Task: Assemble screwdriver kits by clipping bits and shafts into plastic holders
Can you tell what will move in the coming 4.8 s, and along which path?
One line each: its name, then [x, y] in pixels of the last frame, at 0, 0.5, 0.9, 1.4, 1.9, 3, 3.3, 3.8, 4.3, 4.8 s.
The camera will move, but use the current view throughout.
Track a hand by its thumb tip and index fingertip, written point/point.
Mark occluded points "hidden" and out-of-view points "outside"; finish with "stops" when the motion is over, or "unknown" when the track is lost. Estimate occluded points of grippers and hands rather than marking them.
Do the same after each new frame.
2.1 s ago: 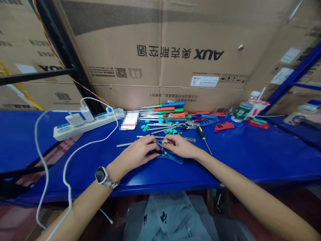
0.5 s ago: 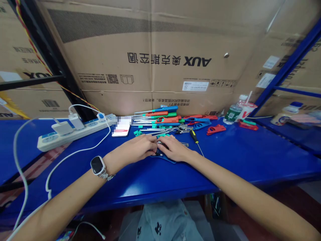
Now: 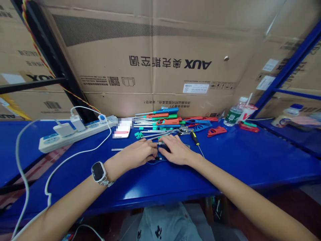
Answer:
silver metal shaft: [122, 149] [122, 149] [122, 149] [122, 149] [124, 160] hidden hidden [126, 160] [124, 159] [123, 159]
small silver insert: [160, 144] [159, 149] [159, 150] [160, 149] [161, 148] [164, 147] [165, 148] [167, 149] [165, 154] [164, 155]
left hand: [153, 155]/[154, 160] [154, 158]/[154, 159] [156, 158]/[156, 158] [156, 158]/[157, 162] [159, 164]/[162, 162] [166, 150]/[162, 148] [165, 151]/[163, 151] [166, 164]/[167, 148] [164, 161]/[163, 151] [163, 159]/[162, 154]
right hand: [159, 149]/[158, 145] [159, 152]/[158, 149] [160, 153]/[158, 149] [160, 151]/[158, 148] [160, 150]/[158, 147] [166, 148]/[165, 149] [167, 147]/[168, 150] [168, 146]/[169, 150] [167, 151]/[168, 155] [167, 155]/[165, 154]

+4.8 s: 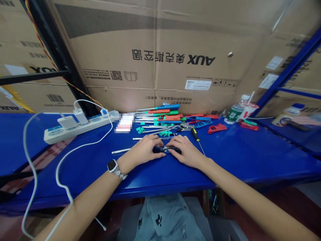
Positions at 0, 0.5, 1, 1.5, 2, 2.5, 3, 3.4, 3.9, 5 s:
left hand: [164, 154]/[163, 148] [165, 153]/[165, 147] [165, 154]/[164, 147] [165, 153]/[164, 147] [162, 155]/[162, 151] [163, 153]/[164, 147] [163, 152]/[165, 145] [163, 153]/[163, 150] [164, 153]/[161, 151] [153, 144]/[157, 141]
right hand: [168, 150]/[166, 149] [169, 150]/[163, 148] [168, 147]/[166, 148] [169, 149]/[164, 147] [169, 149]/[164, 146] [169, 150]/[164, 145] [168, 150]/[164, 146] [169, 154]/[164, 145] [173, 154]/[168, 140] [159, 145]/[158, 142]

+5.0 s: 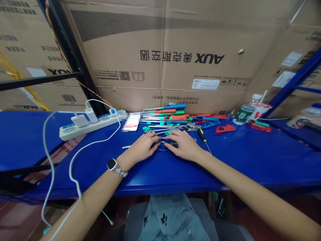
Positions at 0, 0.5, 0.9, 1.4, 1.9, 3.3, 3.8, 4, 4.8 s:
left hand: [159, 143]/[163, 140] [159, 144]/[160, 145] [160, 146]/[161, 146] [158, 144]/[161, 146] [156, 144]/[159, 148] [164, 148]/[162, 148] [163, 147]/[160, 146] stops
right hand: [165, 144]/[164, 141] [165, 144]/[166, 146] [166, 145]/[166, 147] [166, 144]/[165, 147] [165, 145]/[164, 146] [165, 144]/[165, 147] [166, 143]/[166, 145] stops

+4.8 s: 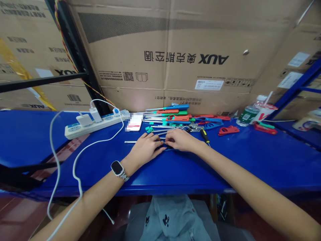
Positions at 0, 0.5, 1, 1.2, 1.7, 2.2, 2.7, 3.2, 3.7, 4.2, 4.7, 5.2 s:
blue plastic handle shell: [169, 147] [168, 147] [168, 147] [168, 147] [167, 147] [167, 146] [167, 146] [167, 146] [167, 146] [168, 146] [171, 145] [178, 145]
silver metal shaft: [135, 142] [136, 142] [136, 142] [137, 141] [137, 141] [138, 141] [144, 141] [144, 142] [143, 141] [142, 142] [145, 142] [138, 142]
left hand: [165, 148]/[163, 145] [166, 148]/[162, 146] [165, 147]/[163, 146] [165, 148]/[163, 147] [165, 147]/[163, 146] [165, 147]/[163, 147] [158, 148]/[160, 142] [153, 142]/[159, 142] [153, 142]/[160, 143] [159, 144]/[162, 143] [159, 144]/[163, 141] [165, 128]/[168, 129]
right hand: [167, 142]/[167, 145] [168, 144]/[167, 145] [168, 144]/[166, 145] [168, 145]/[166, 147] [168, 148]/[165, 147] [169, 148]/[166, 148] [171, 147]/[165, 146] [172, 147]/[167, 147] [172, 147]/[167, 147] [172, 147]/[167, 146] [173, 144]/[169, 141] [178, 125]/[174, 123]

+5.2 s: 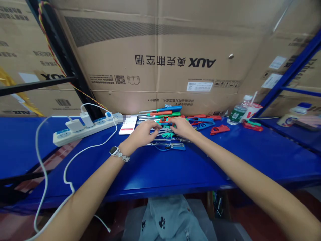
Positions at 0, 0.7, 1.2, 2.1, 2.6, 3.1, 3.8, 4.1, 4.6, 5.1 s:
blue plastic handle shell: [172, 147] [172, 147] [172, 147] [172, 147] [168, 147] [167, 148] [166, 149] [166, 150] [163, 149] [164, 149]
silver metal shaft: [148, 144] [148, 144] [148, 144] [148, 144] [148, 144] [148, 144] [148, 144] [148, 144] [136, 149] [122, 154]
green plastic clip: hidden hidden [164, 134] [166, 142] [160, 144] [162, 146] [165, 146] stops
left hand: [158, 130]/[161, 131] [156, 134]/[161, 135] [166, 140]/[165, 129] [163, 143]/[166, 139] [157, 143]/[159, 144] [159, 144]/[161, 145] [161, 145]/[163, 146] [161, 146]/[161, 147] [159, 148]/[162, 142] [159, 149]/[159, 149]
right hand: [171, 127]/[168, 125] [167, 128]/[167, 128] [165, 129]/[166, 131] [162, 139]/[165, 133] [169, 143]/[169, 142] [168, 144]/[167, 143] [169, 144]/[167, 143] [169, 144]/[168, 143] [164, 148]/[165, 148] [164, 147]/[165, 147]

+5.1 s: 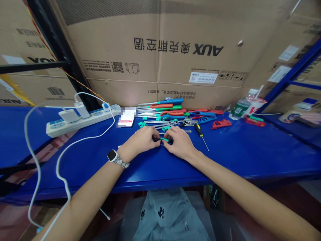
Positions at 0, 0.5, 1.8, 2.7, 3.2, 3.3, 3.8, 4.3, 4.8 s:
blue plastic handle shell: [164, 142] [163, 141] [163, 140] [166, 141] [169, 141] [169, 141] [172, 140] stops
silver metal shaft: [120, 147] [120, 148] hidden hidden [126, 140] [128, 138] [145, 131] stops
left hand: [159, 142]/[159, 142] [157, 140]/[158, 142] [156, 138]/[157, 144] [164, 144]/[163, 139] [159, 140]/[162, 138] [156, 138]/[162, 137] [171, 147]/[173, 141] [170, 145]/[172, 142] [168, 144]/[171, 142]
right hand: [164, 140]/[165, 140] [165, 139]/[163, 140] [165, 138]/[162, 139] [171, 140]/[167, 136] [174, 141]/[169, 138] [174, 141]/[168, 139] [176, 140]/[170, 140] [175, 141]/[172, 140] [175, 141]/[168, 138]

